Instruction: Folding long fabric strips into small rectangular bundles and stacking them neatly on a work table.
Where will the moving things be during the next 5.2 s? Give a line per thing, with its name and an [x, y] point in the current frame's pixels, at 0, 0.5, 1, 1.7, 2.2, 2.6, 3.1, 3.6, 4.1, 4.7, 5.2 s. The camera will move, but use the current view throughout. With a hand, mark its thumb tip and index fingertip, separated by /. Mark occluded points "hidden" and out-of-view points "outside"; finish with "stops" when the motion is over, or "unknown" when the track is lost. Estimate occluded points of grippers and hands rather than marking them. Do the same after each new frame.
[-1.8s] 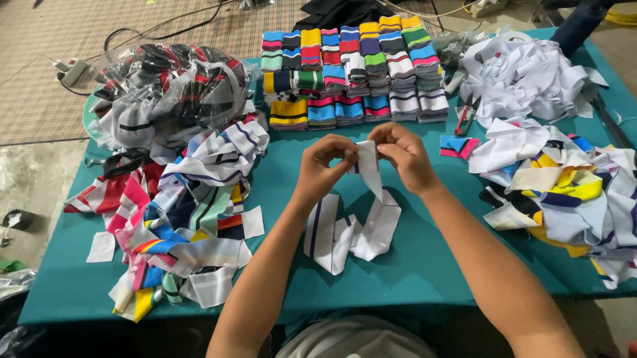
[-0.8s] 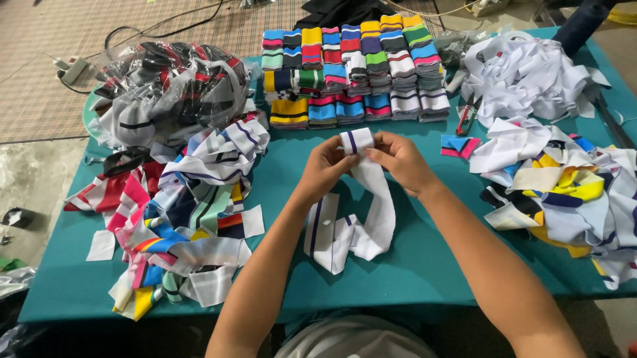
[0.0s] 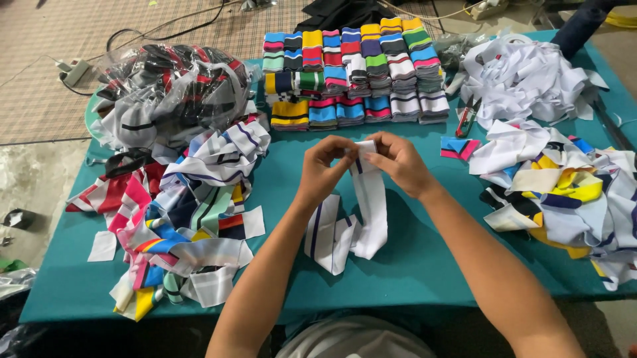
white fabric strip with navy stripes: [373, 207] [392, 177] [405, 165] [370, 197] [369, 197] [370, 197] [369, 196] [370, 197] [370, 195] [384, 180] [370, 184]
left hand: [356, 154]/[358, 146] [387, 197]/[391, 168] [353, 213]/[375, 222] [356, 152]/[358, 150] [349, 150]/[354, 151] [357, 147]/[355, 149] [364, 155]/[361, 149] [357, 153]/[364, 156] [363, 156]/[349, 118] [371, 172]/[376, 145] [355, 148]/[359, 147]
right hand: [364, 156]/[360, 147] [416, 113]/[422, 110] [477, 101]/[487, 101] [366, 147]/[362, 142] [359, 150]/[357, 157] [354, 157]/[352, 156] [364, 156]/[358, 147] [384, 150]/[369, 152] [360, 154]/[360, 150] [400, 120]/[400, 118] [362, 146]/[362, 144]

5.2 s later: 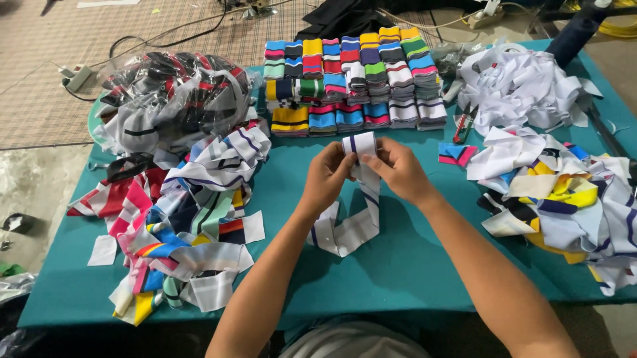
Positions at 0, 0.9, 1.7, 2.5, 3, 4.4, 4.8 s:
white fabric strip with navy stripes: [369, 189] [366, 191] [348, 171] [333, 191] [350, 192] [348, 186] [344, 186]
left hand: [354, 154]/[358, 152] [351, 153]/[361, 157] [304, 128]/[298, 125] [315, 132]/[312, 128] [354, 152]/[354, 149] [341, 159]/[353, 156] [356, 159]/[357, 150]
right hand: [361, 152]/[361, 150] [384, 150]/[370, 149] [353, 189]/[356, 195] [375, 149]/[368, 156] [359, 162]/[355, 163] [377, 158]/[366, 154] [379, 149]/[366, 132]

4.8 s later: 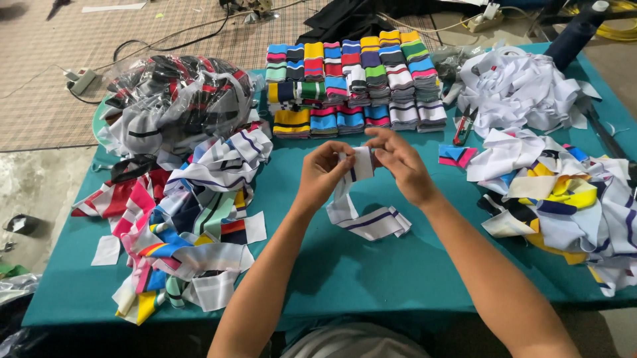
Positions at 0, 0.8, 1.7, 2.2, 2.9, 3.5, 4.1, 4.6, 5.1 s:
white fabric strip with navy stripes: [344, 187] [353, 185] [354, 185] [357, 189] [358, 185] [397, 158] [410, 150] [382, 174] [364, 185]
left hand: [356, 160]/[357, 151] [345, 152]/[350, 153] [358, 164]/[358, 155] [355, 159]/[358, 158] [356, 158]/[355, 142] [356, 183]/[370, 163] [400, 215]/[398, 204] [345, 153]/[353, 177] [362, 159]/[362, 160]
right hand: [379, 150]/[366, 134] [362, 163]/[353, 163] [366, 164]/[361, 155] [379, 155]/[362, 153] [366, 157]/[362, 161] [450, 116]/[445, 115] [447, 114]/[442, 109] [409, 128]/[404, 126] [371, 150]/[365, 156]

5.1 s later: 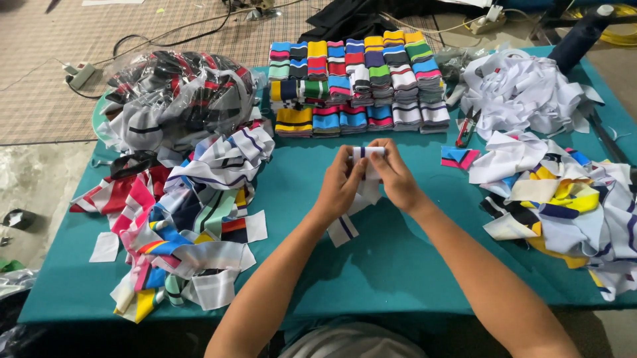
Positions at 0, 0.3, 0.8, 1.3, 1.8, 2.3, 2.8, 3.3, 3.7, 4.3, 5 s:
white fabric strip with navy stripes: [366, 185] [363, 185] [365, 180] [366, 180] [366, 183] [360, 183] [361, 183] [363, 183] [364, 180] [364, 179] [385, 164]
left hand: [364, 159]/[364, 160] [355, 158]/[360, 154] [358, 158]/[359, 154] [344, 160]/[357, 161] [366, 161]/[365, 152] [355, 153]/[357, 153] [355, 155]/[356, 153] [363, 160]/[359, 160] [366, 165]/[364, 159] [361, 164]/[363, 153] [377, 198]/[385, 178]
right hand: [373, 150]/[367, 156] [366, 156]/[362, 162] [367, 154]/[364, 153] [385, 151]/[373, 150] [377, 155]/[370, 145] [359, 162]/[355, 166] [358, 166]/[357, 164] [369, 152]/[363, 161] [366, 157]/[360, 154] [377, 155]/[365, 149] [405, 135]/[407, 130]

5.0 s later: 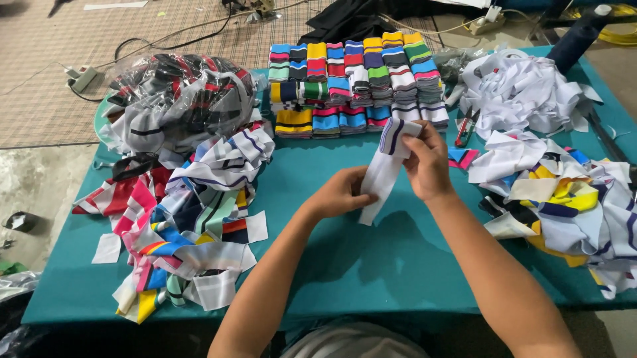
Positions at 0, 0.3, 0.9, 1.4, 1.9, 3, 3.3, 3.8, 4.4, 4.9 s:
white fabric strip with navy stripes: [386, 164] [379, 168] [368, 175] [363, 177] [370, 170] [369, 172] [369, 174] [366, 167] [363, 162] [368, 166]
left hand: [378, 197]/[386, 178] [376, 170]/[376, 150] [354, 154]/[361, 158] [355, 157]/[358, 160] [366, 157]/[366, 158] [363, 162]/[366, 154] [359, 163]/[365, 154] [366, 162]/[365, 156] [356, 162]/[362, 154] [358, 166]/[363, 155]
right hand: [405, 134]/[407, 130] [385, 152]/[386, 146] [374, 151]/[366, 164] [363, 158]/[360, 167] [375, 151]/[370, 156] [382, 149]/[371, 141] [369, 153]/[359, 155] [373, 154]/[368, 153] [376, 156]/[370, 153] [372, 160]/[369, 146]

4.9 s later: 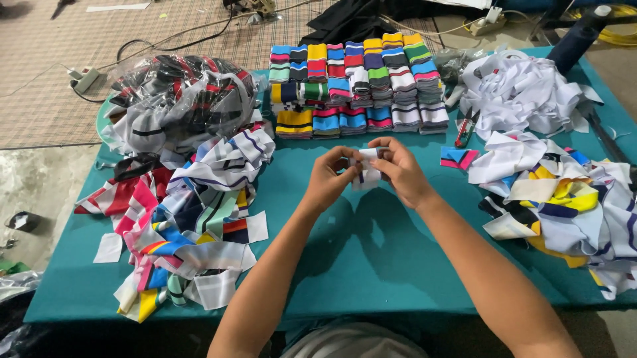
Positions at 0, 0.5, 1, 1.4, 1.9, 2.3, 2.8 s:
left hand: [357, 167]/[363, 156] [362, 163]/[357, 151] [371, 173]/[372, 163] [368, 170]/[364, 154] [364, 171]/[364, 159] [358, 160]/[358, 158] [360, 162]/[356, 158]
right hand: [371, 162]/[368, 148] [364, 170]/[361, 160] [380, 151]/[375, 149] [366, 171]/[365, 151] [369, 165]/[365, 149] [371, 163]/[372, 152] [371, 161]/[371, 151]

